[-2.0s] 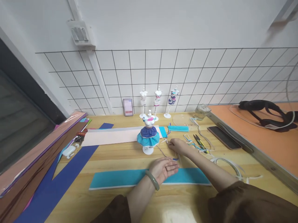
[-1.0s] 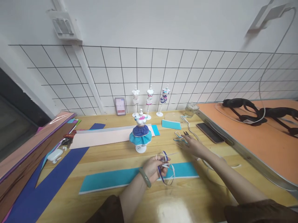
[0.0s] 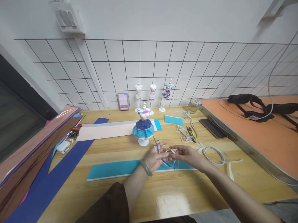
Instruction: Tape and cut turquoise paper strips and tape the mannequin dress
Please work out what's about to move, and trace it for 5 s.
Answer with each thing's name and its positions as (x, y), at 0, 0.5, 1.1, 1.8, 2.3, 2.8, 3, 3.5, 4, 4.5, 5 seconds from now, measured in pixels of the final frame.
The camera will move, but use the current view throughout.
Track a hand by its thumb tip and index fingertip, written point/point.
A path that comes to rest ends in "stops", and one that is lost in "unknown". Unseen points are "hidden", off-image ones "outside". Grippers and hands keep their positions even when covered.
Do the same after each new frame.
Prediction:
bunch of thin paper and tape scraps: (166, 157) (191, 163) (184, 170) (186, 162) (167, 164) (166, 158) (164, 157) (163, 156) (174, 161) (166, 162) (176, 164)
left hand: (169, 153)/(167, 143) (174, 162)/(176, 154) (172, 144)/(185, 153) (184, 159)/(185, 146) (180, 163)/(182, 153) (177, 154)/(180, 155) (176, 147)/(177, 150) (166, 132)/(172, 137) (165, 133)/(170, 135) (175, 140)/(177, 148) (175, 140)/(176, 143)
right hand: (173, 154)/(169, 148) (197, 141)/(196, 143) (189, 166)/(186, 169) (197, 156)/(194, 159) (197, 139)/(195, 141) (197, 141)/(195, 140) (199, 145)/(199, 142) (162, 172)/(161, 175) (187, 189)/(188, 204) (173, 160)/(170, 151) (178, 157)/(173, 160)

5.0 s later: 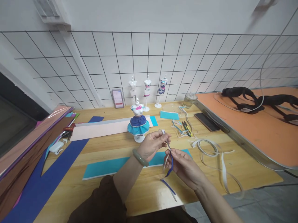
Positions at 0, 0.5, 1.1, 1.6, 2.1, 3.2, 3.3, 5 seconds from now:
bunch of thin paper and tape scraps: (169, 159) (169, 162) (169, 153) (160, 147) (161, 148) (161, 143) (160, 143) (155, 136)
left hand: (168, 135)/(170, 138) (164, 132)/(169, 139) (173, 141)/(174, 146) (168, 135)/(166, 138) (168, 136)/(168, 136) (158, 127)/(162, 133) (153, 126)/(157, 132) (151, 127)/(156, 121)
right hand: (171, 151)/(167, 155) (171, 155)/(169, 161) (171, 148)/(170, 140) (177, 127)/(178, 126) (188, 119)/(187, 123) (178, 153)/(175, 145) (180, 151)/(177, 144) unknown

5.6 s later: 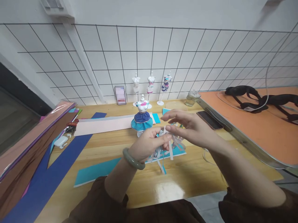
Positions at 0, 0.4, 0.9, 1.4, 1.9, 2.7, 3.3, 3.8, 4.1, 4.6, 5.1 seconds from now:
bunch of thin paper and tape scraps: (165, 144) (162, 140) (165, 144) (163, 134) (163, 142) (135, 173) (126, 171) (100, 182) hidden hidden hidden
left hand: (173, 135)/(170, 141) (162, 126)/(161, 133) (167, 135)/(165, 141) (170, 131)/(169, 135) (166, 128)/(168, 138) (137, 156)/(139, 168) (126, 160)/(130, 153) (99, 165)/(110, 162) outside outside outside
right hand: (167, 128)/(162, 121) (162, 158)/(157, 161) (171, 159)/(173, 166) (169, 137)/(166, 140) (169, 159)/(170, 165) (141, 171)/(138, 169) (130, 176)/(126, 171) (122, 191)/(113, 177) (145, 171)/(142, 161) (159, 163)/(157, 155) (169, 153)/(166, 146)

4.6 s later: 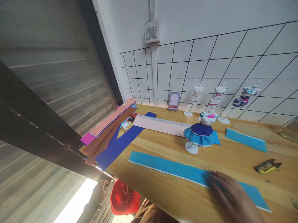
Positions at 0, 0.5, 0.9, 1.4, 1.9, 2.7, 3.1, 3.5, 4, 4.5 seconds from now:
long turquoise paper strip: (191, 173) (191, 173) (185, 171) (186, 172) (187, 173) (187, 173) (184, 172) (187, 173) (200, 178) (197, 175)
left hand: (106, 188)/(109, 184) (126, 201)/(129, 199) (142, 157)/(142, 151) (143, 157)/(141, 157) (128, 129)/(127, 125) (135, 122)/(135, 121) (146, 152)/(145, 148) (146, 156)/(146, 153) (147, 156)/(147, 154) (146, 149)/(149, 148)
right hand: (213, 190)/(209, 178) (232, 187)/(226, 177) (240, 187)/(234, 178) (246, 191)/(248, 195) unknown

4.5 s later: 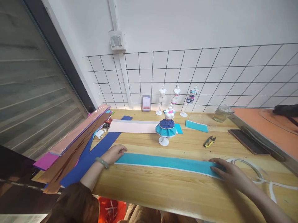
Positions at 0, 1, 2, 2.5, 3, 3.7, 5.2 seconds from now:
long turquoise paper strip: (168, 163) (182, 169) stops
mini mannequin in blue and turquoise dress: (167, 124) (167, 124) (169, 135) (168, 135) (167, 134) (168, 135) (166, 138)
left hand: (124, 153)/(127, 152) (170, 117)/(162, 104) (179, 125)/(173, 116) (174, 123)/(168, 117) (174, 124)/(168, 117) (174, 125)/(167, 117) (169, 129)/(163, 118)
right hand: (212, 168)/(209, 163) (173, 140)/(171, 138) (176, 140)/(177, 145) (179, 143)/(179, 148) (179, 142)/(178, 145) (178, 144)/(178, 150) (180, 145)/(182, 153)

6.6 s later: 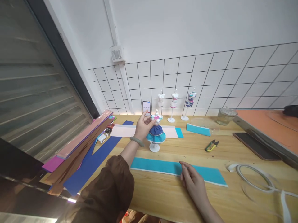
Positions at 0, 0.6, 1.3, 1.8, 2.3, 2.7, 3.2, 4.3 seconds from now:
long turquoise paper strip: (175, 168) (175, 168) (175, 168) (175, 168) (161, 167) (163, 167) (177, 167) (164, 161)
left hand: (156, 120)/(148, 110) (154, 121)/(147, 111) (152, 119)/(150, 113) (133, 139)/(134, 135) (127, 161)/(126, 158) (126, 160)/(123, 160) (133, 158)/(135, 152) (125, 152)/(123, 147)
right hand: (182, 167)/(179, 164) (181, 170)/(177, 166) (181, 171)/(177, 168) (184, 171)/(182, 166) (210, 172)/(205, 164) (215, 174)/(216, 176) (239, 175)/(241, 174) (271, 182)/(268, 178)

